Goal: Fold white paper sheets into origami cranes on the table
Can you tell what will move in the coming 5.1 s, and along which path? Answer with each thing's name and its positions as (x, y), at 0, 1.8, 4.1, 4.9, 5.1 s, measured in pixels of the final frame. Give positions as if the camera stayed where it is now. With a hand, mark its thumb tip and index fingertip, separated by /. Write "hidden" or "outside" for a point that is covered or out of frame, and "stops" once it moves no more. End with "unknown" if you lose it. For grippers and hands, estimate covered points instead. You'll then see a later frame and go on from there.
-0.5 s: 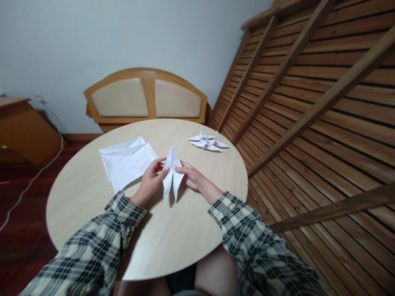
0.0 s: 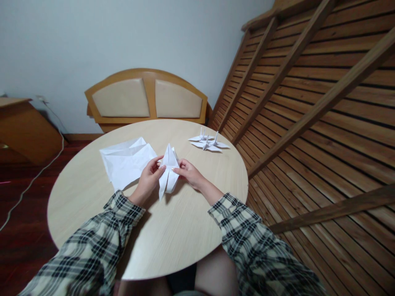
creased white origami paper: (169, 171) (174, 167) (160, 165) (168, 169) (163, 168)
left hand: (167, 167)/(164, 157) (169, 168)/(171, 166) (153, 156)/(158, 156) (166, 166)/(166, 157) (153, 155)/(164, 155)
right hand: (172, 170)/(176, 166) (177, 162)/(179, 163) (169, 172)/(169, 177) (174, 164)/(175, 159) (177, 160)/(176, 158)

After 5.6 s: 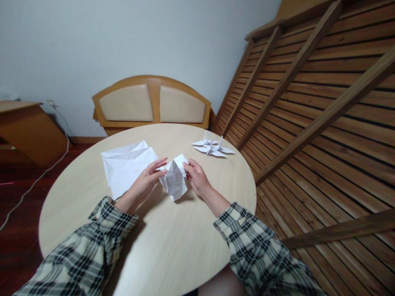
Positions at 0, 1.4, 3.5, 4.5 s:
left hand: (168, 171)/(168, 160) (162, 164)/(162, 170) (164, 177)/(167, 174) (167, 167)/(170, 167)
right hand: (182, 164)/(185, 169) (185, 161)/(185, 169) (184, 166)/(181, 165) (186, 167)/(186, 161)

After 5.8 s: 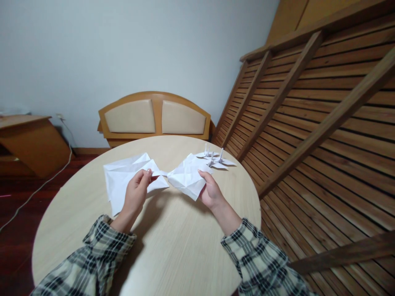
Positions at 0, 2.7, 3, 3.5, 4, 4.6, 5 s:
creased white origami paper: (180, 176) (181, 183) (178, 184) (173, 185) (145, 172) (133, 178) (130, 178)
left hand: (152, 170)/(151, 180) (162, 182)/(162, 180) (160, 179)/(156, 176) (155, 181)/(152, 176) (124, 172)/(116, 166) (142, 184)/(139, 178) unknown
right hand: (197, 171)/(193, 168) (192, 179)/(191, 169) (193, 176)/(193, 168) (189, 181)/(190, 179) (201, 171)/(199, 169) (219, 170)/(217, 164) (219, 166)/(215, 165)

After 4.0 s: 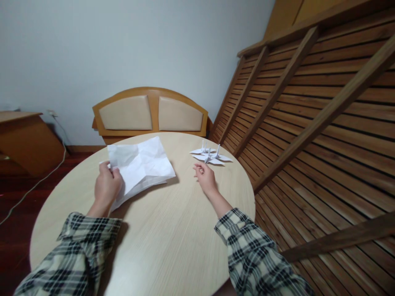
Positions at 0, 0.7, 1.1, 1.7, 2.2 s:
creased white origami paper: (140, 169) (128, 175) (125, 175) (119, 177) (119, 177)
white origami crane: (207, 159) (207, 160) (207, 160) (185, 168) (173, 177)
left hand: (119, 169)/(111, 163) (138, 181)/(135, 175) unknown
right hand: (197, 167)/(195, 165) (215, 167)/(213, 161) (215, 163)/(211, 161) (196, 168)/(191, 167) (184, 176)/(180, 174)

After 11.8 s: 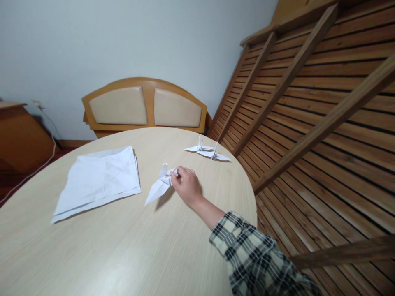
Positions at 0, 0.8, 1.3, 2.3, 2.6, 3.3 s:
white origami crane: (165, 180) (164, 181) (163, 181) (155, 179) (161, 183) (162, 186)
right hand: (172, 174)/(175, 179) (172, 174)/(174, 179) (171, 174)/(172, 179) (166, 179)/(169, 174) (164, 176)/(162, 181) (163, 178)/(163, 181)

